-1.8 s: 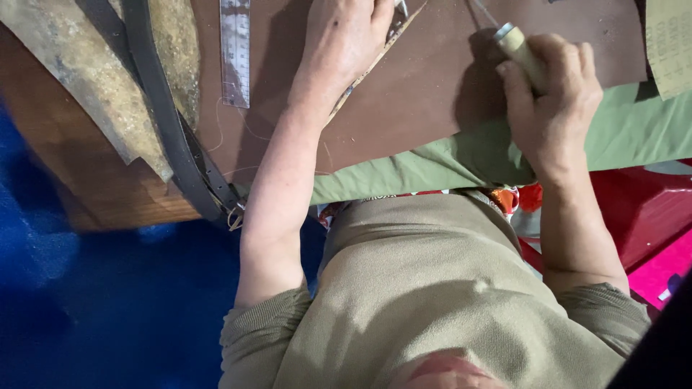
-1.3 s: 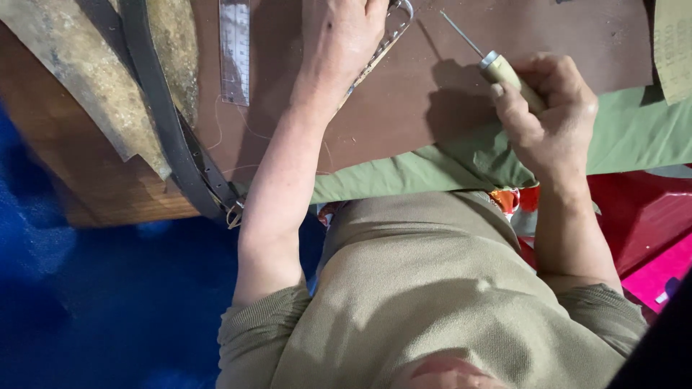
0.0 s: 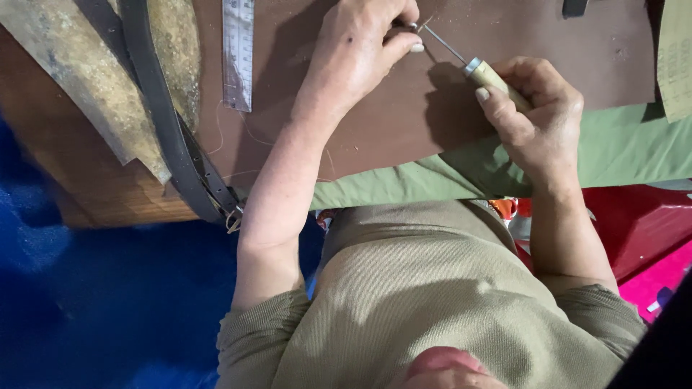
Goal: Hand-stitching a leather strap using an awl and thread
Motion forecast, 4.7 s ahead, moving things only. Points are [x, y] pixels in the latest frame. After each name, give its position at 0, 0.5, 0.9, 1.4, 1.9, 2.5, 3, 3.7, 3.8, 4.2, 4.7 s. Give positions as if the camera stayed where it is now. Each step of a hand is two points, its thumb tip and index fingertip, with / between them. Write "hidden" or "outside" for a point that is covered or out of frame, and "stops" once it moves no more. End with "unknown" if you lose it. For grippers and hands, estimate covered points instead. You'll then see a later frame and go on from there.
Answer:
wooden-handled awl: [479, 71] [479, 68] [481, 66] [480, 70] [482, 75] [477, 84] [486, 82] [487, 85] [486, 84] [493, 70] [481, 53]
brown stitched leather strap: [413, 27] [422, 22] [401, 43] [393, 51] [399, 61] [399, 62] [400, 59] [401, 65] [399, 66] [405, 65] [406, 66]
left hand: [418, 43]/[407, 29] [423, 29]/[404, 34] [406, 18]/[391, 22] [415, 6]/[378, 23] [435, 21]/[421, 3] [431, 23]/[419, 48] [429, 21]/outside [423, 39]/[446, 12] [422, 38]/[444, 14] [425, 45]/[450, 20] [416, 43]/[444, 15]
right hand: [483, 88]/[491, 77] [478, 90]/[492, 71] [482, 87]/[490, 67] [481, 96]/[491, 69] [483, 97]/[492, 75] [479, 115]/[493, 89] [490, 110]/[504, 84] [485, 109]/[506, 86] [485, 109]/[503, 86] [493, 92]/[515, 69] [470, 64]/[501, 46]

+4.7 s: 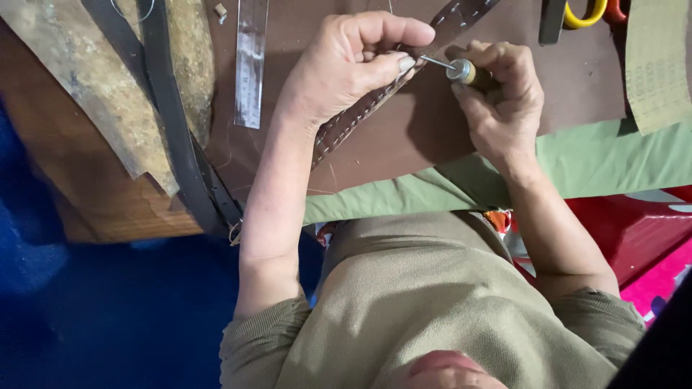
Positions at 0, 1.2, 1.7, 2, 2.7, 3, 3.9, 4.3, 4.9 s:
brown stitched leather strap: [398, 81] [453, 83] [453, 78] [456, 74] [466, 76] [472, 75] [475, 67] [472, 71] [459, 68]
white stitching thread: [390, 9] [406, 26] [405, 18] [407, 14] [411, 16] [423, 11] outside [432, 3] outside
left hand: [406, 62]/[430, 38] [449, 95]/[472, 71] [447, 90]/[471, 59] [460, 85]/[481, 54] [465, 91]/[485, 60] [475, 90]/[495, 57] [472, 81]/[495, 46] [473, 91]/[494, 45] [455, 90]/[486, 51]
right hand: [455, 81]/[480, 65] [470, 73]/[484, 86] [470, 67]/[488, 82] [474, 65]/[496, 83] [486, 65]/[501, 87] [492, 62]/[498, 86] [497, 53]/[505, 87] [494, 61]/[502, 86] [475, 62]/[494, 84]

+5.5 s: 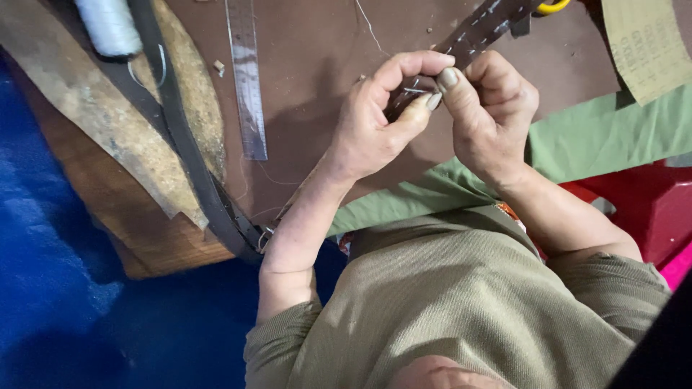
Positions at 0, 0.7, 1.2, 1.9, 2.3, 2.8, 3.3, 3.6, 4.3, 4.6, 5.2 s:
wooden-handled awl: hidden hidden [421, 91] [448, 118] [449, 125] [445, 137] [441, 147] [442, 148] [441, 138] stops
brown stitched leather strap: [426, 84] [425, 76] [393, 61] [389, 97] [391, 114] [391, 123] [384, 132] [387, 129] [392, 129] [380, 135] [381, 128]
white stitching thread: [373, 35] [374, 30] [369, 24] [388, 80] [402, 93] [400, 98] [396, 114] [399, 107] [401, 99] [395, 112] [393, 105]
left hand: [430, 96]/[447, 66] [425, 93]/[427, 57] [393, 76]/[394, 40] [369, 80]/[376, 61] [399, 79]/[403, 82] [390, 77]/[393, 83] [393, 90]/[399, 92] [394, 93]/[392, 94] [372, 95]/[391, 106] [377, 90]/[389, 108] [379, 93]/[386, 98]
right hand: [447, 71]/[461, 96] [443, 60]/[466, 87] [423, 110]/[428, 78] [452, 124]/[448, 117] [452, 132]/[449, 121] [462, 144]/[441, 141] [456, 151]/[435, 150] [458, 153]/[436, 147] [457, 144]/[435, 136] [450, 146]/[433, 138] [451, 150]/[435, 139]

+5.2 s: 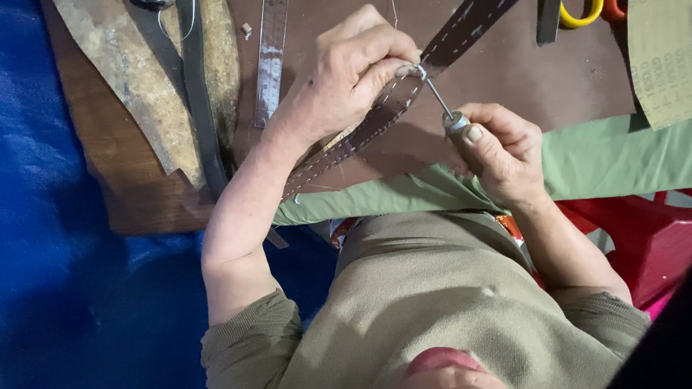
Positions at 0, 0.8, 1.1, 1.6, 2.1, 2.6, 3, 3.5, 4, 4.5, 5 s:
wooden-handled awl: [455, 123] [459, 103] [460, 101] [453, 108] [449, 117] [451, 122] [459, 127] [455, 129] [457, 121] stops
brown stitched leather strap: [402, 93] [434, 82] [426, 76] [420, 81] [421, 84] [412, 72] [415, 97] [413, 99] [415, 84] [410, 91] [411, 91]
white stitching thread: [417, 70] [423, 51] [419, 47] [411, 53] [398, 43] [391, 42] [392, 46] [387, 51] [387, 51] [411, 72] [414, 72]
left hand: [405, 56]/[411, 63] [413, 58]/[411, 66] [399, 63]/[396, 59] [400, 46]/[413, 42] [441, 90]/[409, 90] [433, 78]/[426, 78] [405, 78]/[420, 90] [408, 83]/[407, 97] [412, 95]/[413, 83] [399, 87]/[395, 71] [399, 76]/[397, 75]
right hand: [467, 130]/[452, 121] [454, 116]/[461, 98] [459, 106]/[464, 90] [450, 116]/[455, 101] [448, 128]/[452, 109] [452, 133]/[459, 112] [470, 133]/[456, 126] [468, 131]/[451, 126] [465, 127]/[449, 117] stops

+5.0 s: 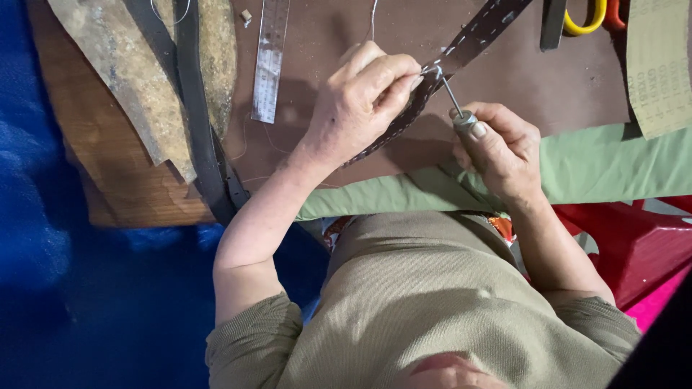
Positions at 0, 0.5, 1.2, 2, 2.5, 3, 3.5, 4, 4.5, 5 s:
wooden-handled awl: [465, 122] [462, 120] [463, 119] [453, 116] [459, 117] [451, 116] [455, 122] [456, 124] [457, 124] [458, 131]
brown stitched leather strap: [424, 89] [429, 86] [421, 86] [420, 83] [431, 90] [423, 83] [413, 90] [417, 90] [418, 84] [417, 100]
white stitching thread: [428, 69] [431, 67] [432, 66] [407, 40] [406, 33] [409, 66] [412, 52] [407, 48] [405, 50] [404, 61]
left hand: [413, 73]/[411, 71] [413, 67]/[411, 80] [425, 54]/[421, 58] [389, 51]/[393, 57] [411, 59]/[416, 66] [411, 51]/[425, 37] [415, 65]/[412, 75] [413, 71]/[413, 80] [422, 93]/[424, 86] [421, 112]/[416, 112]
right hand: [474, 125]/[457, 117] [465, 123]/[455, 117] [469, 127]/[456, 116] [456, 121]/[447, 109] [462, 125]/[455, 109] [443, 126]/[458, 103] [446, 131]/[459, 107] [449, 133]/[459, 109] [452, 137]/[457, 112] [458, 144]/[453, 121]

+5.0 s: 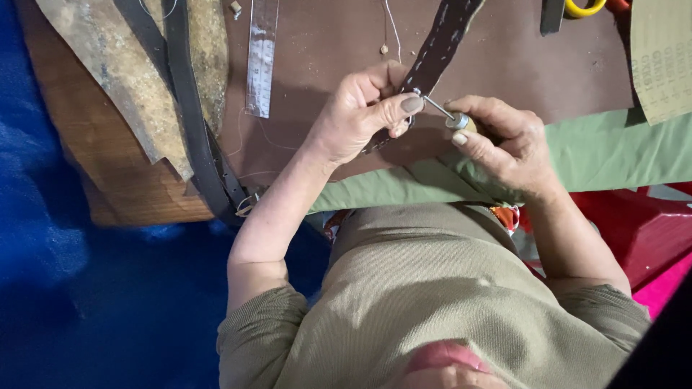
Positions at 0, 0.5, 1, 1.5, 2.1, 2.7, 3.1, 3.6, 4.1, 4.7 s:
wooden-handled awl: [457, 121] [459, 130] [459, 142] [453, 145] [451, 126] [449, 110] [443, 116] [442, 126] [444, 114] [437, 119]
brown stitched leather strap: [413, 91] [418, 103] [418, 109] [416, 108] [408, 100] [414, 68] [424, 77] [425, 85] [423, 88] [413, 89]
white stitching thread: [399, 50] [405, 60] [401, 66] [402, 66] [395, 84] [393, 54] [397, 63] [398, 62] [396, 56] [390, 46]
left hand: [418, 103]/[413, 103] [408, 93]/[415, 93] [410, 95]/[415, 107] [404, 98]/[407, 94] [396, 100]/[404, 99] [422, 86]/[395, 69] [399, 68]/[396, 64] [394, 71]/[393, 72] [427, 73]/[411, 55] [399, 59]/[398, 62]
right hand: [458, 134]/[452, 110] [456, 138]/[466, 117] [461, 156]/[454, 134] [466, 154]/[443, 142] [448, 128]/[460, 119] [441, 125]/[443, 103] [434, 135]/[442, 107] [447, 132]/[429, 133] [446, 119]/[436, 105] [448, 120]/[433, 120]

